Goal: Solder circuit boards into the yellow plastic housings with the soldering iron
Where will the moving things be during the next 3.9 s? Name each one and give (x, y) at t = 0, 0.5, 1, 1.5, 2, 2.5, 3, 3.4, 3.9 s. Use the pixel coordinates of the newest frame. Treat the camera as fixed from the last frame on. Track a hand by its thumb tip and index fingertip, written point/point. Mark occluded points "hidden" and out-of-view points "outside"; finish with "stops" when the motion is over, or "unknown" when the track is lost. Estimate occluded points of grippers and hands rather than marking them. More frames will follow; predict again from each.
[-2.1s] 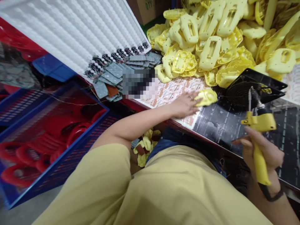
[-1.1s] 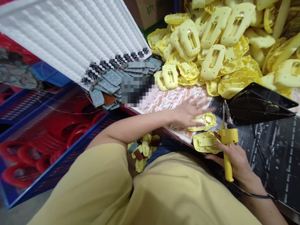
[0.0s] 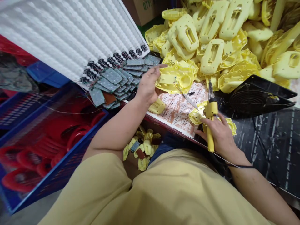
yellow soldering iron: (211, 111) (236, 114) (196, 112) (223, 109) (213, 110) (204, 107) (197, 107) (193, 108) (193, 106)
yellow plastic housing: (174, 79) (191, 94) (175, 101) stops
green and brown circuit board: (189, 101) (188, 120) (188, 118) (198, 115) (187, 113) (181, 107) (172, 124) (161, 122) (158, 125)
left hand: (159, 65)/(167, 69) (189, 81)/(192, 83) (180, 125)/(179, 119) (184, 114)/(181, 112) (188, 94)/(187, 98) (178, 91)/(179, 94) (183, 114)/(182, 114) (177, 113)/(179, 115) (173, 115)/(174, 117)
right hand: (199, 128)/(199, 122) (210, 131)/(216, 124) (189, 127)/(184, 124) (206, 121)/(206, 115) (192, 126)/(196, 119) (182, 124)/(190, 116) (185, 120)/(183, 116) (184, 121)/(183, 118) (183, 120)/(181, 116)

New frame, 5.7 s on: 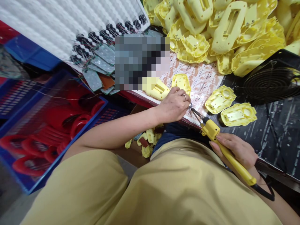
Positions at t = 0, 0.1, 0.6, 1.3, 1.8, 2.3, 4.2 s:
yellow soldering iron: (213, 133) (212, 133) (218, 133) (235, 131) (251, 130) (268, 114) (254, 115)
yellow plastic housing: (239, 114) (239, 114) (239, 114) (239, 114) (239, 114) (239, 114) (217, 121)
yellow plastic housing: (181, 85) (181, 85) (181, 85) (181, 85) (179, 92) hidden hidden
yellow plastic housing: (156, 88) (156, 88) (156, 88) (156, 88) (156, 88) (158, 92) (205, 80)
left hand: (187, 106)/(185, 111) (187, 107)/(185, 111) (187, 106)/(184, 109) (185, 107)/(186, 104) (159, 115)/(166, 111) (160, 105)/(165, 80) (104, 42)/(111, 46)
right hand: (210, 141)/(215, 140) (209, 141)/(212, 141) (217, 141)/(220, 140) (232, 144)/(255, 130) (246, 141)/(262, 130) (239, 128)/(246, 118) (232, 130)/(232, 116)

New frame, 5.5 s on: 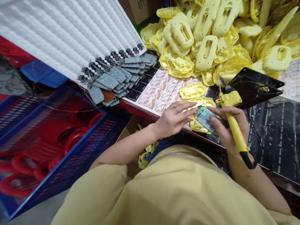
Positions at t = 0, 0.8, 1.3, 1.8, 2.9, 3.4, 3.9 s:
yellow soldering iron: (230, 102) (253, 131) (265, 146) (258, 151) (244, 155) (243, 155) (257, 158)
yellow plastic housing: (201, 126) (201, 126) (218, 128) (218, 130) stops
green and brown circuit board: (208, 119) (191, 123) (186, 124) (199, 137) (196, 138) stops
left hand: (191, 118)/(199, 109) (196, 116)/(196, 115) (207, 125)/(206, 127) (208, 123)/(208, 125) (208, 123)/(206, 125) stops

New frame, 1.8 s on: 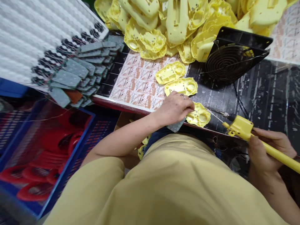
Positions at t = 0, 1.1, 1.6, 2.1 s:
yellow soldering iron: (243, 129) (229, 136) (228, 136) (243, 137)
right hand: (244, 135)/(255, 130) (233, 146)/(232, 145) (230, 147)/(232, 146) (236, 145)/(248, 140)

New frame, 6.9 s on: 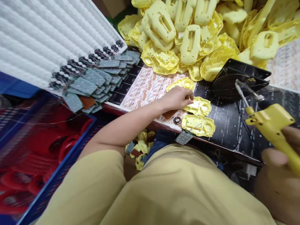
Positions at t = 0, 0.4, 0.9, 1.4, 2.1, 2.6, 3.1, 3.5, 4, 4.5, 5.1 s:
yellow soldering iron: hidden (296, 125) (236, 124) (232, 124) (237, 124) (240, 122) (239, 128) (237, 133) (227, 132) (238, 131) (263, 137)
yellow plastic housing: (197, 106) (201, 110) (202, 110) stops
green and brown circuit board: (169, 114) (169, 116) (173, 115) (177, 114) (177, 114) (177, 113) (177, 114) hidden hidden hidden hidden
left hand: (189, 101)/(191, 101) (197, 105)/(199, 106) (196, 106)/(197, 108) (196, 107)/(197, 109) (196, 107)/(197, 109) (195, 107)/(197, 109) (196, 107)/(197, 108) (197, 108)/(199, 109) (196, 109)/(197, 111) (196, 110)/(197, 111) (206, 121)/(212, 109)

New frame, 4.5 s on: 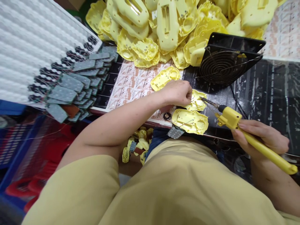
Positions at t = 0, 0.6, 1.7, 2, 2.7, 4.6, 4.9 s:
yellow soldering iron: (232, 119) (260, 122) (256, 112) (255, 109) (222, 115) (224, 100) (201, 88)
yellow plastic housing: (165, 78) (165, 78) (165, 78) (165, 78) (195, 120) (181, 125) (181, 125)
yellow plastic housing: hidden hidden (198, 49) (205, 49) (172, 81) (168, 81) (168, 81)
green and brown circuit board: hidden hidden hidden hidden hidden (84, 46) (172, 115)
left hand: (185, 102)/(187, 103) (197, 113)/(203, 98) (185, 93)/(188, 78) (198, 61)/(203, 48) (170, 105)/(172, 91) (64, 31)/(65, 39) (146, 102)/(152, 106)
right hand: (230, 128)/(236, 129) (252, 130)/(271, 122) unknown

